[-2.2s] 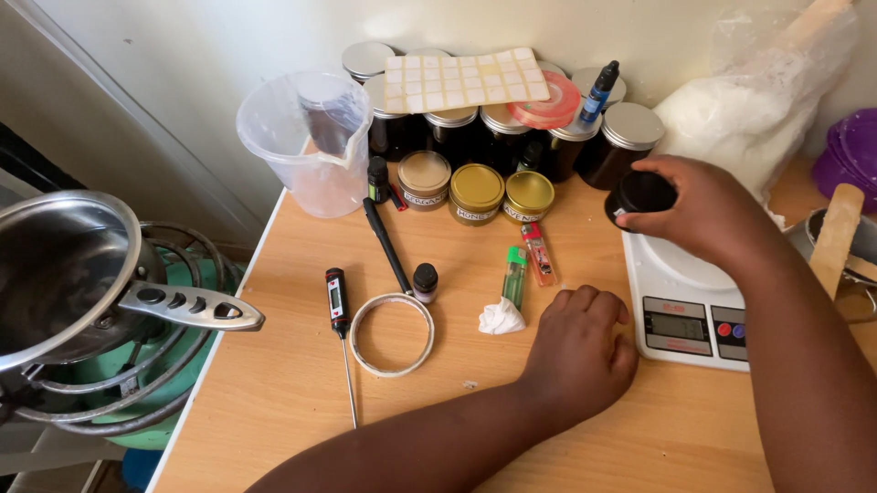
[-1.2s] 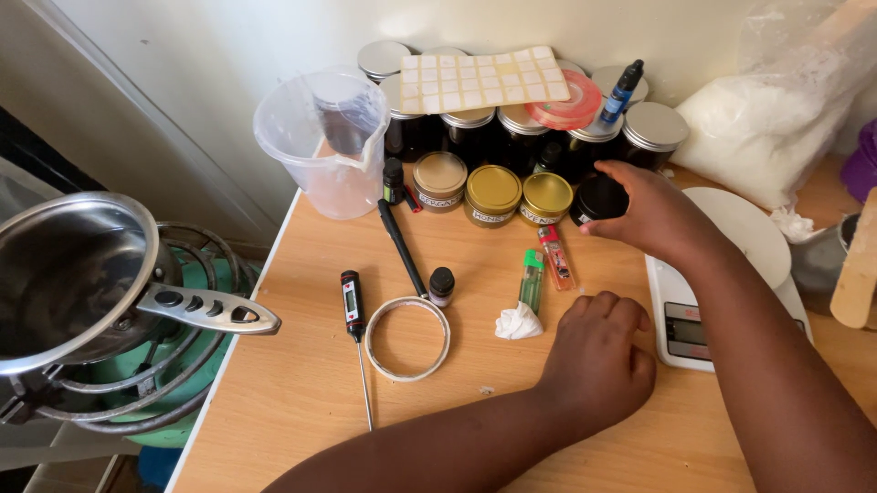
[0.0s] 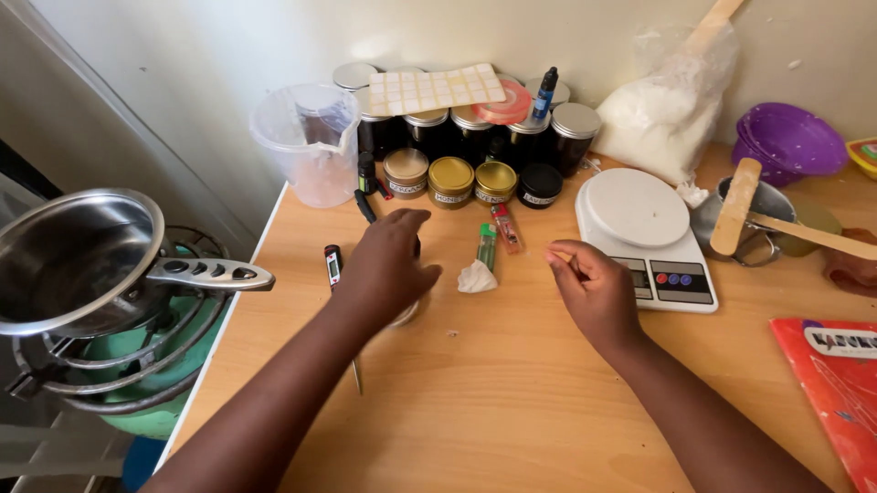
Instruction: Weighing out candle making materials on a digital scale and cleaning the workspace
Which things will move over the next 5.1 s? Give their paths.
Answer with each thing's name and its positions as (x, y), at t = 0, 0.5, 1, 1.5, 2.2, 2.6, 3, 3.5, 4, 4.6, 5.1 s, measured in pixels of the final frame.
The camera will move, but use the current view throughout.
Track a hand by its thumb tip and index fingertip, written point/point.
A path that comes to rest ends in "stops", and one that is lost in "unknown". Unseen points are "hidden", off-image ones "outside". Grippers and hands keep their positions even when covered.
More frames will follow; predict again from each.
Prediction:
white digital scale: (641, 240) (645, 241) (640, 241) (611, 280) (592, 296) (585, 296) (577, 296) (572, 297) (566, 291) stops
left hand: (431, 270)/(428, 214) (410, 220)/(427, 211) (441, 224)/(443, 198) (426, 329)/(435, 301) (421, 315)/(437, 296) (434, 317)/(435, 294) (442, 292)/(443, 249) (520, 411)/(535, 350) (508, 392)/(524, 337) (482, 341)/(478, 327) (477, 326)/(462, 339)
right hand: (552, 260)/(548, 250) (569, 254)/(584, 215) (593, 245)/(624, 224) (577, 265)/(603, 262) (536, 289)/(574, 240) (534, 289)/(560, 241) (554, 260)/(583, 234) (553, 267)/(579, 236) (553, 262)/(572, 232) (616, 231)/(587, 251) (594, 239)/(593, 245)

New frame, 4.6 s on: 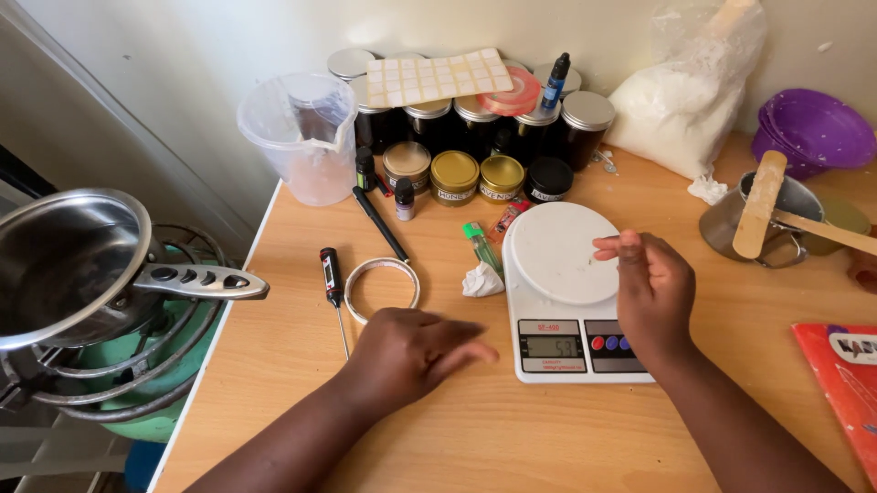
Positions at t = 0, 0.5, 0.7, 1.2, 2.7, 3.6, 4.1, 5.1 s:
purple plastic bowl: (815, 130) (815, 130) (815, 130) (815, 130) (818, 128) (795, 125) (796, 122) (594, 230)
left hand: (487, 355)/(482, 338) (481, 339)/(466, 350) (486, 341)/(455, 362) (488, 344)/(452, 367) (473, 341)/(479, 304) (484, 338)/(477, 306) (485, 339)/(478, 307) (478, 331)/(476, 302)
right hand: (630, 233)/(598, 253) (607, 242)/(604, 247) (644, 217)/(645, 218) (748, 61)/(741, 72) (757, 161)/(770, 140) (769, 155)/(779, 143) (836, 85)/(822, 99) (593, 286)/(584, 274)

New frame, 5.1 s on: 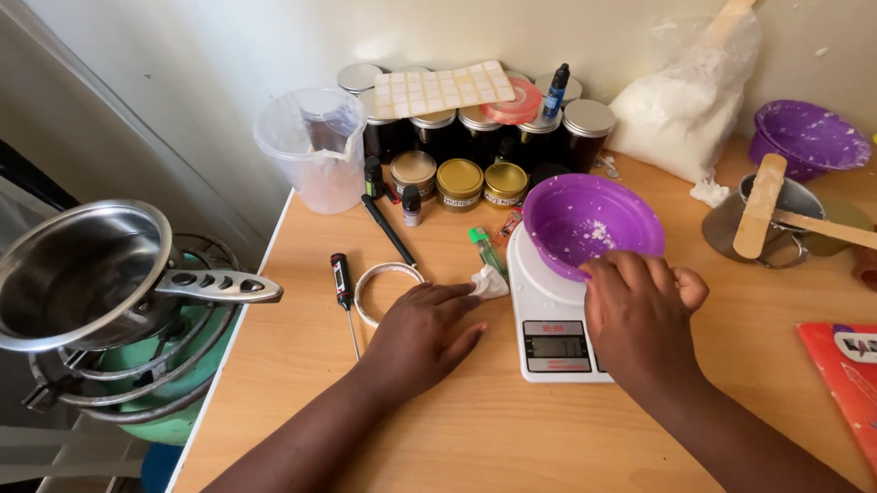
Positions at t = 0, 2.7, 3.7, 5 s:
white digital scale: (575, 293) (575, 293) (563, 309) (534, 315)
purple plastic bowl: (593, 226) (552, 245) stops
crumpled white tissue: (489, 283) (489, 283) (466, 266) (470, 335)
left hand: (484, 328)/(482, 300) (487, 328)/(489, 303) (479, 320)/(473, 277) (413, 304)/(387, 324)
right hand: (596, 283)/(587, 271) (853, 278)/(822, 247) (615, 286)/(627, 304) (491, 345)/(475, 331)

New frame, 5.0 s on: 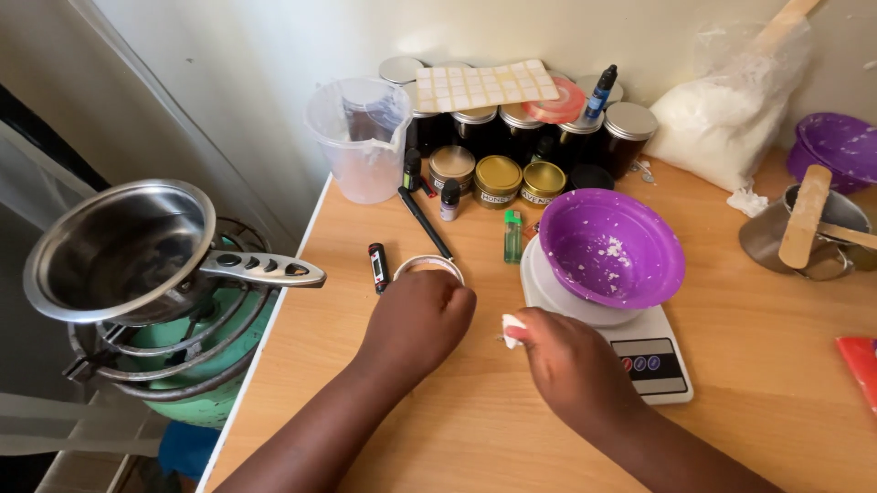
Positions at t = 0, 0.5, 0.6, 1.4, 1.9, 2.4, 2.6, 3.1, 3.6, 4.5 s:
crumpled white tissue: (513, 330) (690, 263) (681, 276) (531, 339) (530, 328) (534, 338) (520, 361) (516, 330) (527, 313) (471, 256)
left hand: (456, 296)/(431, 314) (565, 416)/(575, 390) (555, 411)/(568, 390) (547, 363)/(555, 327) (518, 317)/(517, 306) (541, 355)/(538, 351) (539, 336)/(521, 354) (516, 318)/(524, 314) (527, 330)/(531, 321) (494, 306)/(507, 270)
right hand: (530, 341)/(515, 326) (687, 272)/(658, 272) (688, 281)/(667, 232) (537, 345)/(542, 371) (559, 331)/(516, 330) (544, 350)/(567, 361) (542, 355)/(558, 373) (531, 347)/(531, 331) (546, 349)/(523, 339) (655, 372)/(676, 371)

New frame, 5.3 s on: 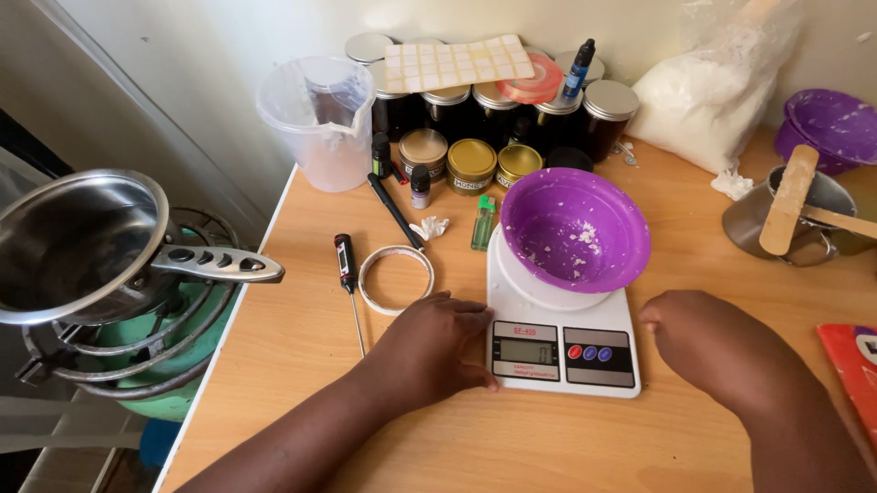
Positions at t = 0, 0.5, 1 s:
white digital scale: (559, 301) (582, 292) (580, 287)
left hand: (498, 393)/(479, 350) (532, 395)/(521, 309) (529, 378)/(515, 303)
right hand: (674, 334)/(670, 357) (663, 336)/(663, 346) (697, 323)/(681, 322)

